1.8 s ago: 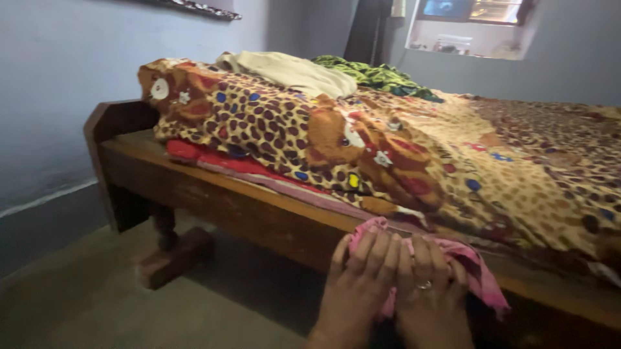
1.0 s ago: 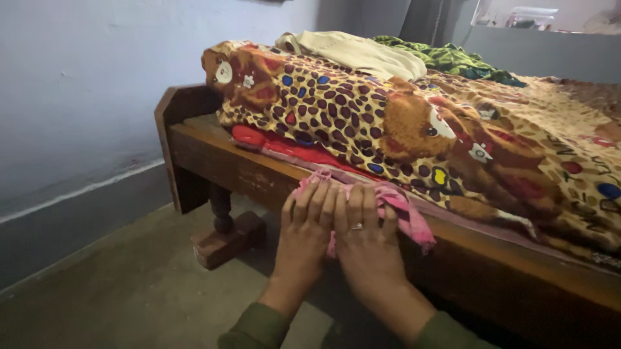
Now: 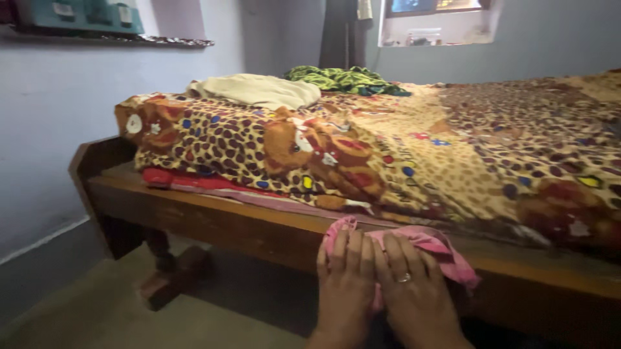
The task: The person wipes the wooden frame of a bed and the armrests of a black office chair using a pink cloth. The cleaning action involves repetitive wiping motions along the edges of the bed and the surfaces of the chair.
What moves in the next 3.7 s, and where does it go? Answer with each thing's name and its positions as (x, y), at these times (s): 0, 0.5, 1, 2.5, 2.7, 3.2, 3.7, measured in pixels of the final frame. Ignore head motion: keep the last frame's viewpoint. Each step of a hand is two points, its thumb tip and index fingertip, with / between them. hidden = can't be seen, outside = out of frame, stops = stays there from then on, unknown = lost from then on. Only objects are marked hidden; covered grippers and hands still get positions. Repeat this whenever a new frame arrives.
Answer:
pink cloth: (400, 252) (519, 280) (610, 297) outside outside outside outside
left hand: (376, 276)/(368, 236) (486, 291)/(481, 260) (572, 313)/(574, 277) outside outside outside outside
right hand: (390, 284)/(377, 241) (496, 312)/(493, 267) (567, 319)/(580, 282) outside outside outside outside

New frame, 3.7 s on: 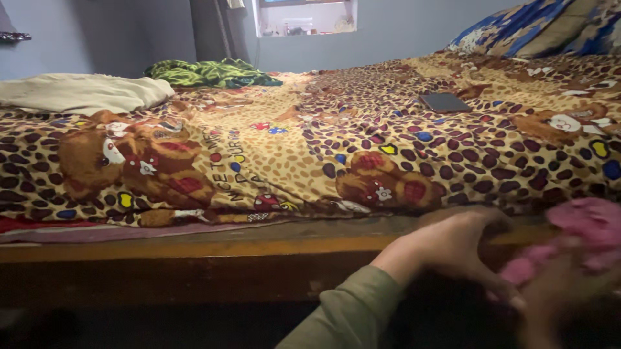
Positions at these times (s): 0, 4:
pink cloth: (571, 238) (516, 270)
left hand: (508, 299)/(511, 227) (502, 224)/(500, 219)
right hand: (529, 253)/(576, 237) (534, 253)/(586, 251)

